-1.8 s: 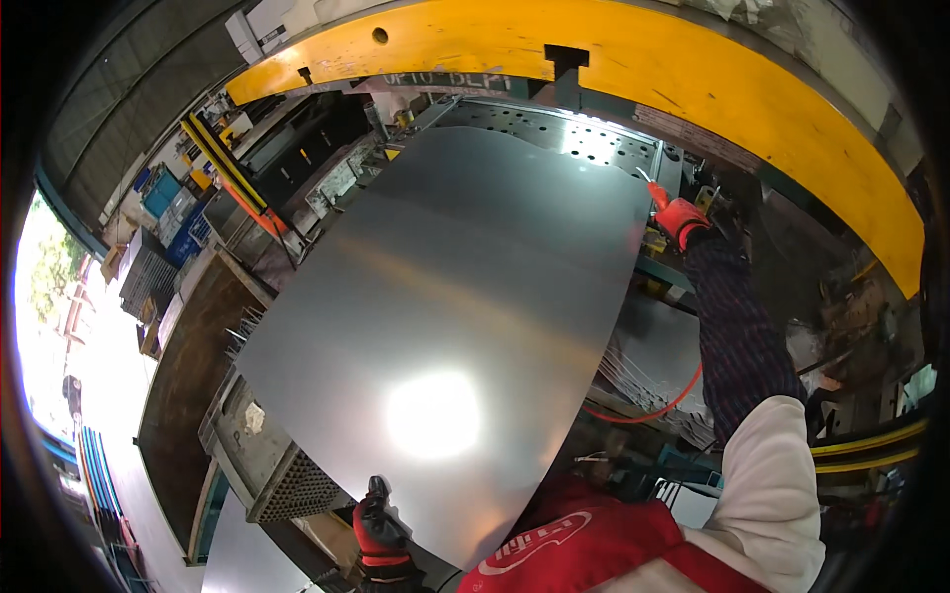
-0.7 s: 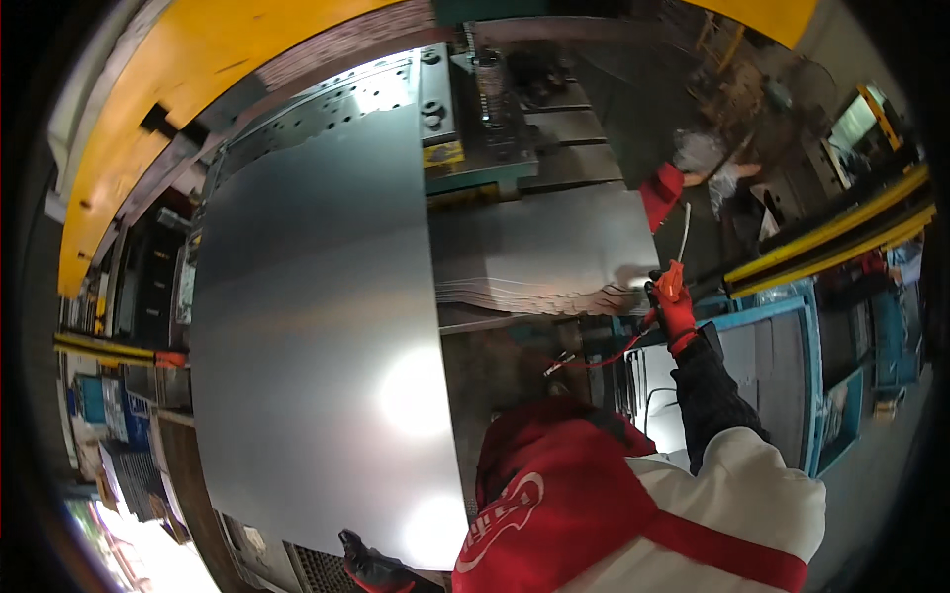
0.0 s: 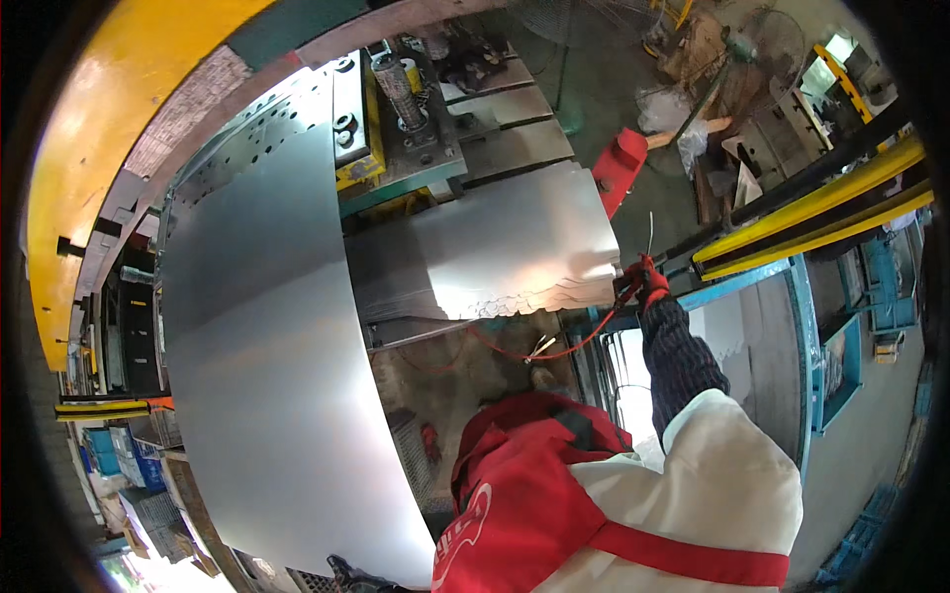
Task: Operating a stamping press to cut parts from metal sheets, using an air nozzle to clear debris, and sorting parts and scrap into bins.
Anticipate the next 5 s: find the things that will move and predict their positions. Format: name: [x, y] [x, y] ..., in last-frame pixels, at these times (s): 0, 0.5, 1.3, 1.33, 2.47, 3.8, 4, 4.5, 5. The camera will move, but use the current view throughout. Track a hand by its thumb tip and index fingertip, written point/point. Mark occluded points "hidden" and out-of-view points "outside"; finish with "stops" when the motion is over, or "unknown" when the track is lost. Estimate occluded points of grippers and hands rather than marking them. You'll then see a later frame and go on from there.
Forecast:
large metal sheet: [270, 348] [282, 386] [213, 383] [214, 382] [257, 303] [276, 367] [266, 389] [244, 534] [241, 527]
long metal gripping pliers: [540, 348] [540, 348] [540, 348] [540, 348] [540, 348] [511, 383] [522, 389] [579, 291] [297, 382]
left hand: [330, 570]/[344, 568] [350, 559]/[344, 546] [311, 469]/[307, 453] [307, 465]/[305, 449] [285, 490]/[279, 468] [296, 497]/[293, 476] [311, 463]/[308, 452] [323, 441]/[312, 449] [325, 426]/[315, 436]
right hand: [638, 264]/[634, 262] [477, 351]/[458, 362] [377, 301]/[367, 304] [377, 303]/[367, 307] [554, 419]/[550, 422] [526, 383]/[530, 375] [552, 400]/[556, 390] [598, 367]/[601, 348] [372, 501]/[355, 474]

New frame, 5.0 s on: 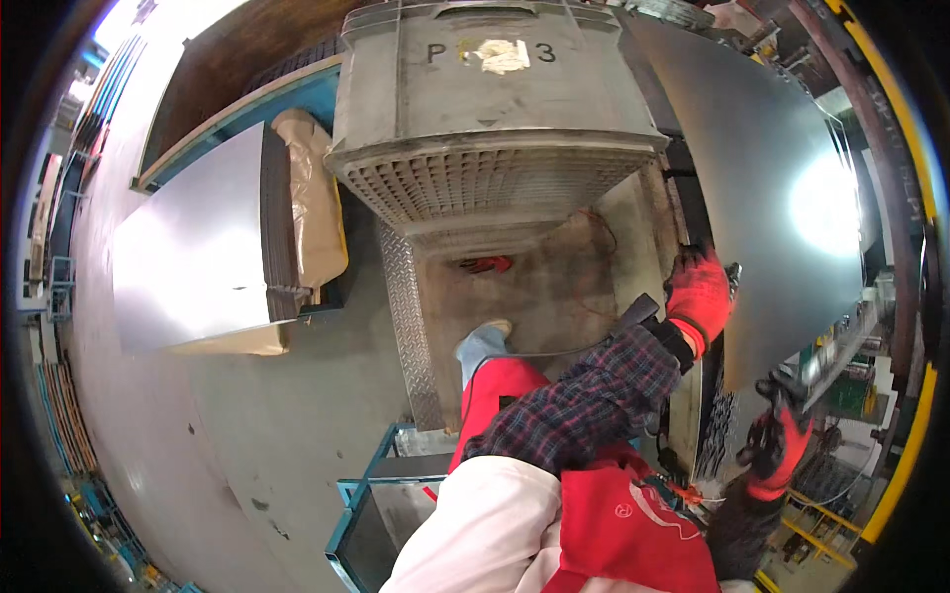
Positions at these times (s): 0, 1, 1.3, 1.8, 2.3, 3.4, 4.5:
large metal sheet: [772, 193] [742, 153] [788, 184] [824, 232] [816, 243] [880, 285] [821, 264]
long metal gripping pliers: [834, 360] [574, 248] [618, 208] [764, 413] [750, 425] [869, 370] [756, 467]
left hand: [729, 283]/[700, 248] [750, 267]/[735, 243] [719, 283]/[715, 270] [694, 265]/[702, 267] [691, 257]/[696, 253] [717, 354]/[746, 328] [685, 287]/[688, 260]
right hand: [775, 406]/[777, 380] [649, 306]/[638, 260] [662, 296]/[667, 244] [694, 433]/[698, 421] [677, 444]/[681, 428] [814, 407]/[816, 379] [689, 472]/[694, 464]

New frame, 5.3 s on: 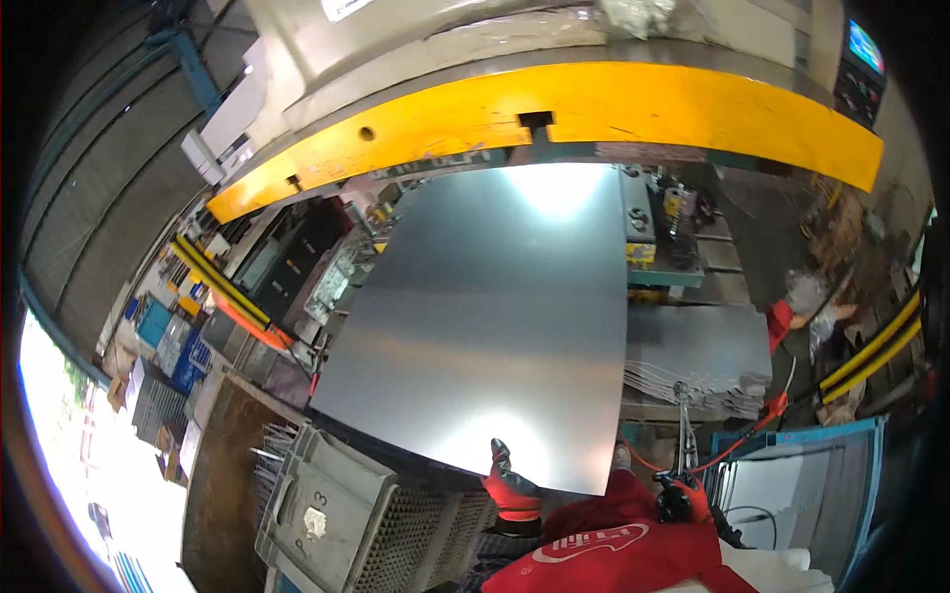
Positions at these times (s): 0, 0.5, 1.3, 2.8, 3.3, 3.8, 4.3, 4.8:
large metal sheet: [490, 311] [488, 325] [481, 339] [484, 346] [492, 353] [494, 352] [488, 362] [489, 372]
long metal gripping pliers: [684, 434] [683, 400] [678, 420] [632, 229] [653, 228] [624, 227] [638, 283] [691, 278]
notched stamped metal part: hidden hidden hidden [521, 197] [521, 197] [519, 198] [536, 222] [572, 259]
left hand: [491, 453]/[499, 436] [500, 454]/[507, 436] [505, 460]/[503, 443] [478, 495]/[485, 486] [465, 494]/[469, 482] [468, 499]/[476, 490] [478, 499]/[484, 485] [480, 497]/[487, 487]
right hand: [671, 482]/[664, 481] [668, 444]/[664, 447] [664, 465]/[652, 464] [658, 265]/[659, 251] [670, 276]/[676, 247] [643, 251]/[648, 239] [677, 325]/[675, 304] [683, 315]/[676, 313]

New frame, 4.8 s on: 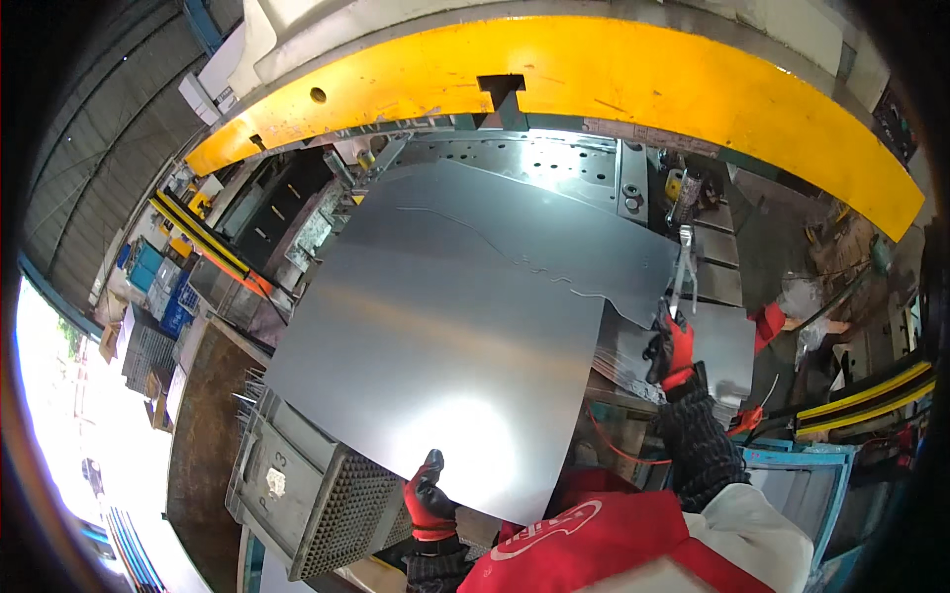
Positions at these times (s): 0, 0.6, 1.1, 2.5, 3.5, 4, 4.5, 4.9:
large metal sheet: [442, 353] [437, 365] [452, 334] [464, 303] [467, 244] [468, 233] [490, 239] [477, 235]
long metal gripping pliers: [681, 274] [724, 297] [825, 543] [710, 318] [644, 314] [643, 305] [688, 417] [669, 437]
notched stamped metal part: [549, 237] [581, 260] [731, 453] [661, 338] stops
left hand: [428, 472]/[437, 463] [428, 468]/[435, 461] [423, 452]/[434, 437] [434, 442]/[449, 434] [467, 330]/[471, 313] [470, 323]/[470, 307] [459, 311]/[465, 304] [464, 313]/[467, 307]
right hand: [666, 312]/[659, 308] [704, 352]/[694, 336] [770, 574]/[770, 553] [696, 375]/[700, 366] [610, 356]/[611, 349] [599, 352]/[602, 342] [647, 453]/[644, 438] [636, 467]/[630, 458]

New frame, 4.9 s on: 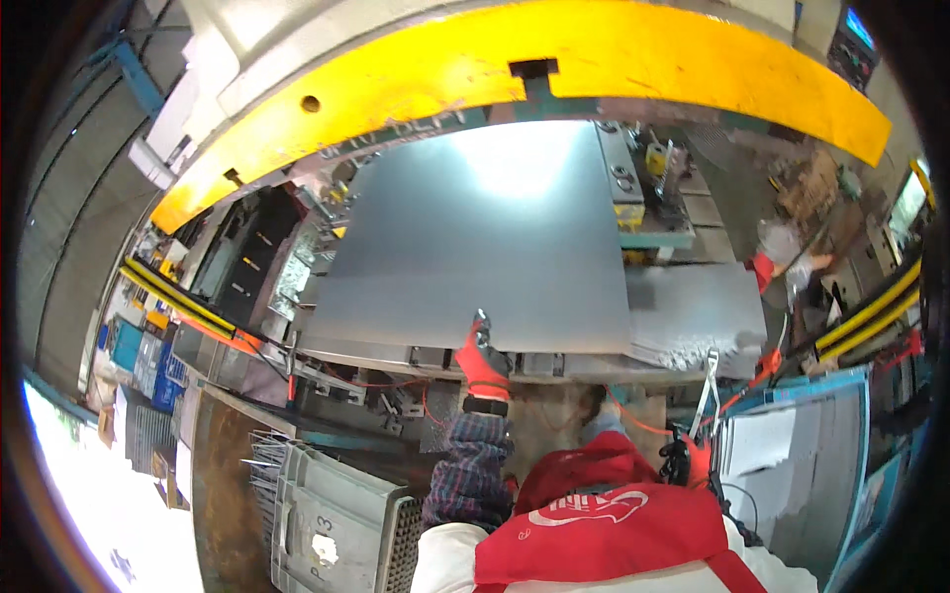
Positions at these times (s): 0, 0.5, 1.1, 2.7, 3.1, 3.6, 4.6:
large metal sheet: [475, 245] [465, 272] [470, 260] [481, 304] stops
long metal gripping pliers: [707, 397] [696, 379] [655, 290] [618, 173] [635, 192] [632, 197] [683, 225]
left hand: [478, 326]/[480, 319] [485, 327]/[482, 319] [482, 329]/[484, 316] [491, 401]/[483, 385] [499, 411]/[488, 393] [503, 408]/[495, 395] [508, 413]/[512, 402]
right hand: [683, 434]/[674, 428] [678, 413]/[666, 411] [643, 350]/[645, 338] [644, 228]/[647, 216] [653, 236]/[662, 227] [654, 239]/[660, 229] [680, 278]/[671, 278]

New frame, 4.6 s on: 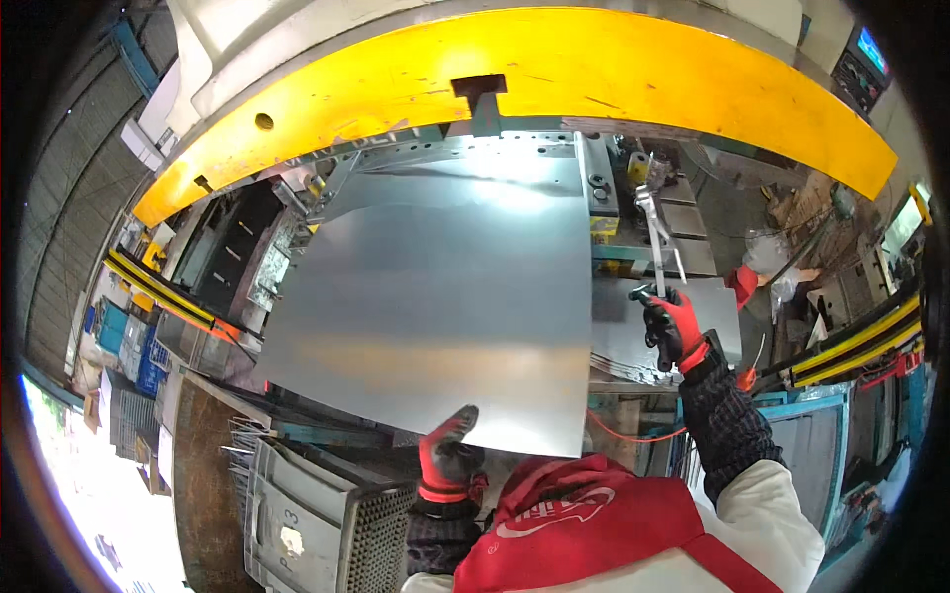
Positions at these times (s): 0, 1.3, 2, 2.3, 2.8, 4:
large metal sheet: [438, 314] [449, 308] [464, 315] [460, 311] [467, 298] [444, 240]
long metal gripping pliers: [658, 242] [663, 258] [768, 373] [762, 420] [762, 318] [627, 292]
notched stamped metal part: [468, 184] [600, 254] [652, 386] [632, 429] [649, 327] [657, 321]
left hand: [463, 424]/[469, 412] [435, 411]/[440, 402] [434, 390]/[449, 384] [437, 387]/[449, 378] [462, 401]/[467, 404] [464, 315]/[471, 303]
right hand: [650, 297]/[641, 295] [624, 286]/[626, 283] [748, 435]/[736, 426] [741, 467]/[731, 463] [746, 351]/[739, 351] [595, 340]/[593, 334]

